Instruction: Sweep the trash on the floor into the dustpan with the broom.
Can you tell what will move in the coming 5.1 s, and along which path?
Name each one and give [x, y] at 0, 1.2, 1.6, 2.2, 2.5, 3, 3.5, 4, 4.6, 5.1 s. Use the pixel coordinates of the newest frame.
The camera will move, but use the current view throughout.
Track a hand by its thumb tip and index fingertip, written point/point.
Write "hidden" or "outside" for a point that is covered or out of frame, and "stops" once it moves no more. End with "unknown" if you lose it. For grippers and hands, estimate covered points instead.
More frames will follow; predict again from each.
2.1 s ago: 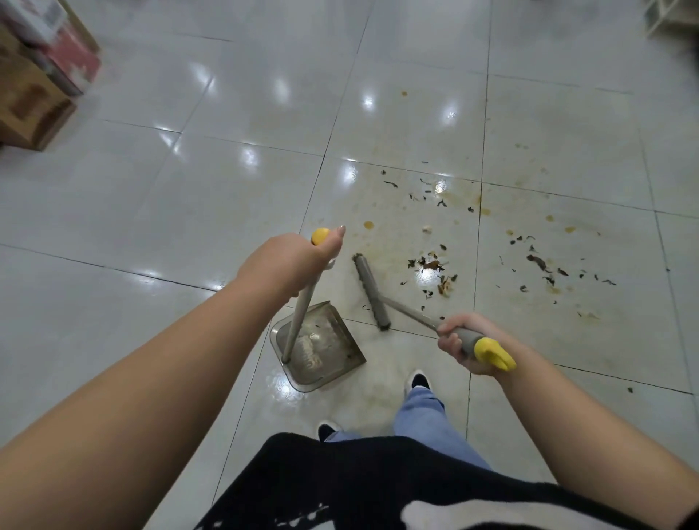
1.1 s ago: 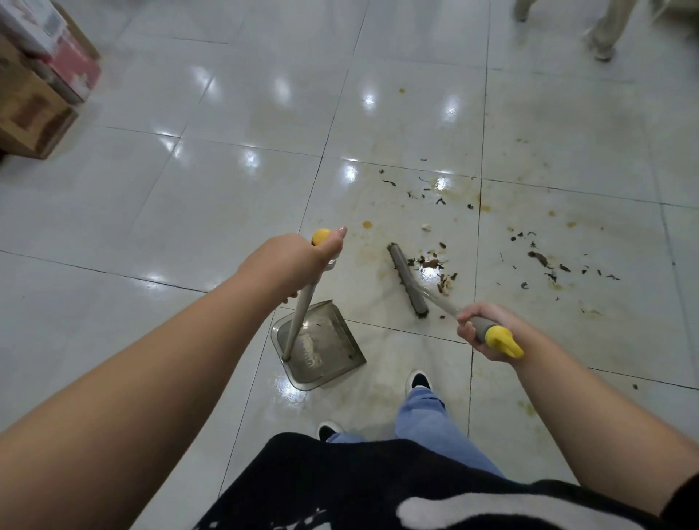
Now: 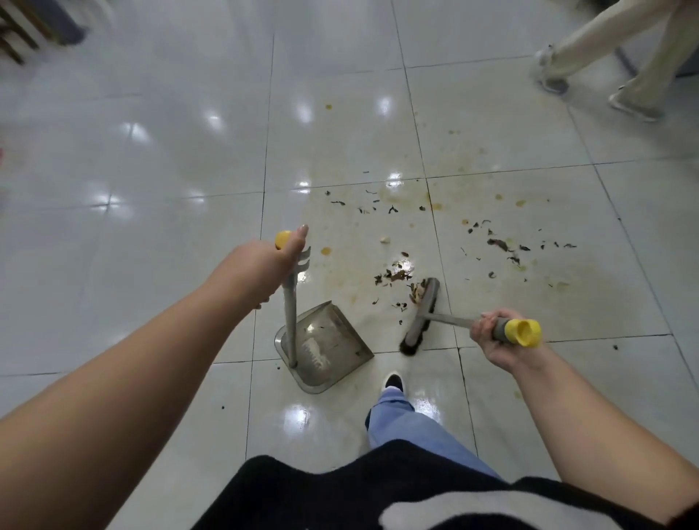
grey broom with yellow handle tip: [450, 320] [248, 226] [246, 163] [260, 65] [260, 73] [265, 94] [281, 126] [278, 71] [299, 89] [297, 122]
translucent grey long-handled dustpan: [318, 343] [139, 288] [153, 172] [182, 59] [177, 30] [173, 24] [176, 31] [193, 37] [204, 24] [215, 41]
left hand: [307, 227]/[281, 282] [113, 153]/[87, 209] [109, 77]/[95, 131] outside/[146, 3] outside outside outside outside outside [281, 4]/[256, 6]
right hand: [476, 316]/[484, 312] [271, 244]/[295, 236] [258, 170]/[283, 179] [273, 65]/[279, 72] [269, 79]/[254, 77] [277, 105]/[265, 102] [294, 137]/[280, 133] [294, 80]/[282, 80] [310, 105]/[299, 102] [289, 142]/[284, 145]

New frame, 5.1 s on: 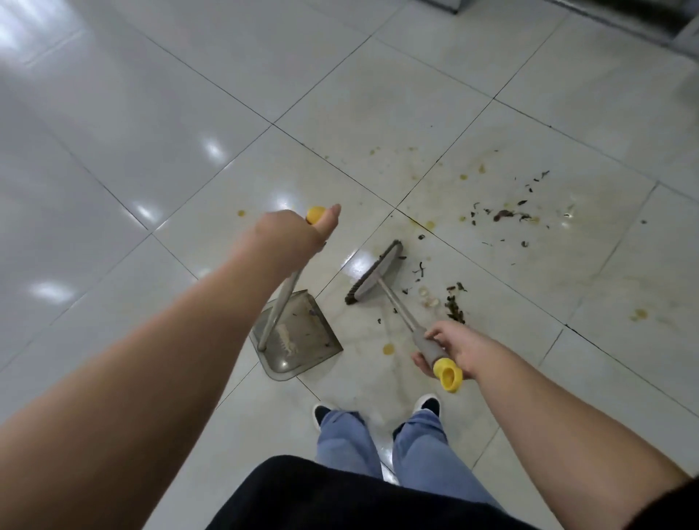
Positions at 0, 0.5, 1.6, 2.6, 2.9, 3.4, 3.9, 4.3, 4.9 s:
grey broom with yellow handle tip: [400, 307] [413, 281] [451, 321] [488, 211] [406, 160] [369, 95] [396, 122] [424, 185] [470, 149]
translucent grey long-handled dustpan: [292, 332] [318, 328] [337, 321] [349, 267] [279, 190] [247, 78] [292, 42] [302, 73] [361, 66]
left hand: [334, 214]/[310, 244] [364, 229]/[319, 268] [402, 223]/[348, 260] [258, 137]/[240, 196] [199, 65]/[185, 124] outside/[207, 38] outside/[265, 8] outside/[290, 26] outside
right hand: [420, 338]/[417, 346] [430, 296]/[441, 310] [501, 341]/[519, 347] [520, 232]/[527, 243] [431, 176]/[435, 184] [389, 107]/[388, 111] [416, 137]/[410, 143] [435, 207]/[427, 210] [479, 172]/[472, 178]

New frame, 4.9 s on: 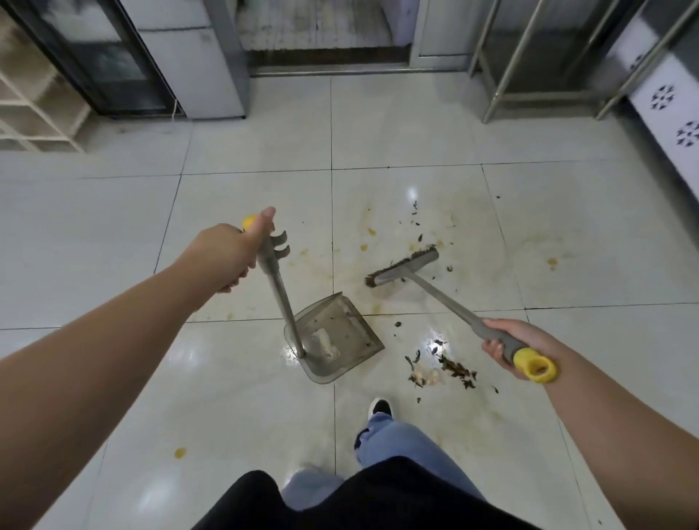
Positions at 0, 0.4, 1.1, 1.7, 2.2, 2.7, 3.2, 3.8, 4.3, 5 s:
grey broom with yellow handle tip: [448, 302] [433, 228] [371, 117] [387, 150] [402, 156] [405, 153] [432, 230] [429, 158] [441, 180] [410, 198]
translucent grey long-handled dustpan: [327, 334] [340, 228] [290, 89] [303, 84] [317, 89] [337, 83] [350, 96] [353, 98] [357, 90] [364, 97]
left hand: [271, 208]/[251, 266] [282, 117]/[264, 174] [293, 34]/[274, 73] [338, 28]/[312, 57] [360, 33]/[330, 64] [376, 26]/[345, 66] [406, 55]/[365, 77] [413, 67]/[370, 84] [416, 57]/[375, 76] [433, 77]/[388, 87]
right hand: [478, 322]/[478, 332] [460, 240]/[457, 248] [382, 122]/[381, 126] [403, 166]/[396, 168] [416, 170]/[413, 170] [418, 162]/[409, 164] [445, 256]/[431, 259] [441, 176]/[435, 180] [454, 197]/[446, 200] [420, 224]/[411, 231]

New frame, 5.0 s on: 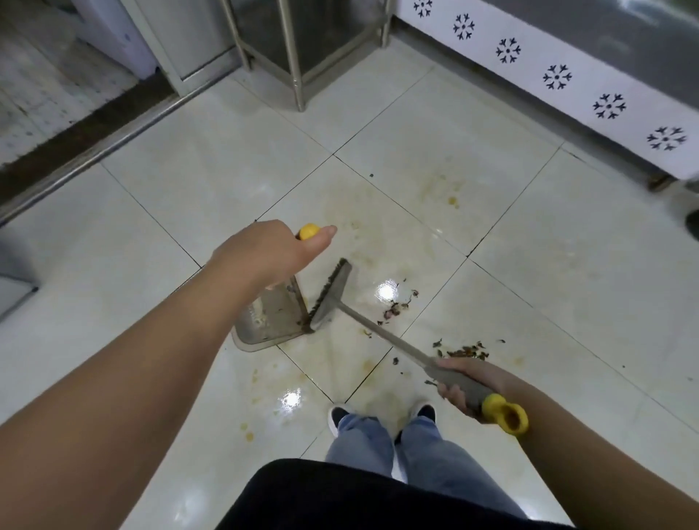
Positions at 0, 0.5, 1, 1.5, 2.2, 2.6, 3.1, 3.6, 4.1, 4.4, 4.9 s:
grey broom with yellow handle tip: [387, 335] [389, 338] [512, 414] [459, 398] [365, 359] [419, 374] [381, 347] [491, 369] [368, 333] [358, 345] [466, 376]
translucent grey long-handled dustpan: [269, 317] [318, 320] [387, 350] [393, 353] [246, 384] [238, 382] [290, 367] [351, 374] [259, 410] [242, 396] [327, 351]
left hand: [337, 227]/[284, 272] [385, 268]/[314, 290] [454, 304]/[381, 313] [423, 323]/[337, 325] [210, 302]/[137, 334] [250, 283]/[182, 315] [286, 259]/[222, 305] [349, 235]/[291, 282] [253, 259]/[198, 327] [227, 266]/[174, 329] [355, 234]/[291, 272]
right hand: [429, 364]/[429, 383] [406, 346]/[404, 350] [551, 444]/[549, 462] [502, 437]/[505, 443] [395, 371]/[397, 381] [452, 400]/[451, 415] [413, 371]/[409, 385] [525, 400]/[523, 411] [390, 348]/[392, 359] [386, 355]/[381, 366] [505, 404]/[500, 418]

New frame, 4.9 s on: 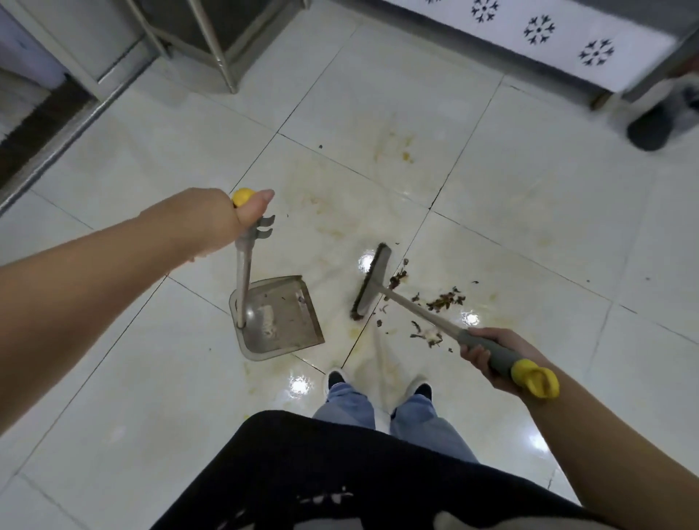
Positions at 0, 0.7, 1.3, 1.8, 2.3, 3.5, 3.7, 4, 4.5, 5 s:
grey broom with yellow handle tip: [424, 314] [431, 250] [497, 336] [350, 314] [175, 270] [189, 190] [190, 180] [200, 104] [271, 52] [279, 110]
translucent grey long-handled dustpan: [271, 315] [335, 292] [362, 338] [210, 394] [16, 398] outside outside [12, 71] outside [136, 9]
left hand: [272, 193]/[216, 245] [346, 202]/[277, 232] [403, 254]/[323, 279] [3, 291]/outside outside outside outside outside outside outside
right hand: [463, 330]/[459, 343] [454, 269]/[449, 275] [534, 364]/[531, 376] [394, 333]/[396, 359] [215, 274]/[222, 289] unknown

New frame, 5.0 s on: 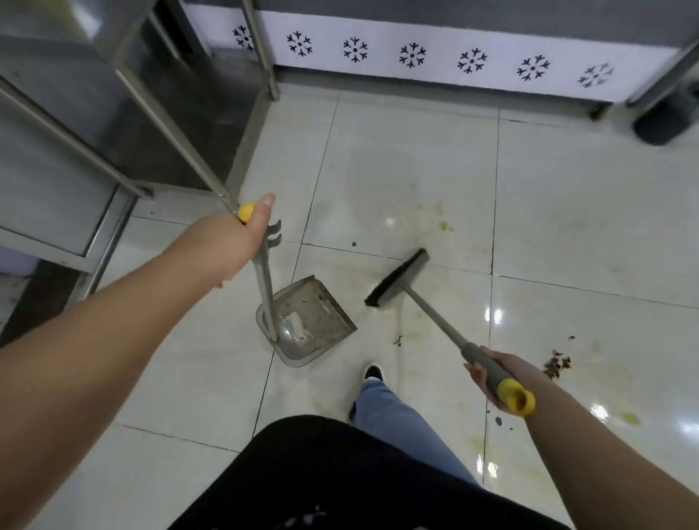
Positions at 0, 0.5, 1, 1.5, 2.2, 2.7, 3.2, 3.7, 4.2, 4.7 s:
grey broom with yellow handle tip: [437, 318] [435, 395] [431, 394] [586, 402] outside outside outside outside outside outside
translucent grey long-handled dustpan: [299, 318] [265, 427] [362, 452] [503, 407] outside outside outside outside outside outside
left hand: [272, 192]/[242, 260] [238, 340]/[203, 380] [328, 368]/[280, 423] [502, 352]/[414, 379] outside outside outside unknown
right hand: [473, 349]/[465, 360] [457, 428]/[460, 443] [434, 401]/[434, 411] [621, 414]/[642, 436] outside outside outside outside outside outside

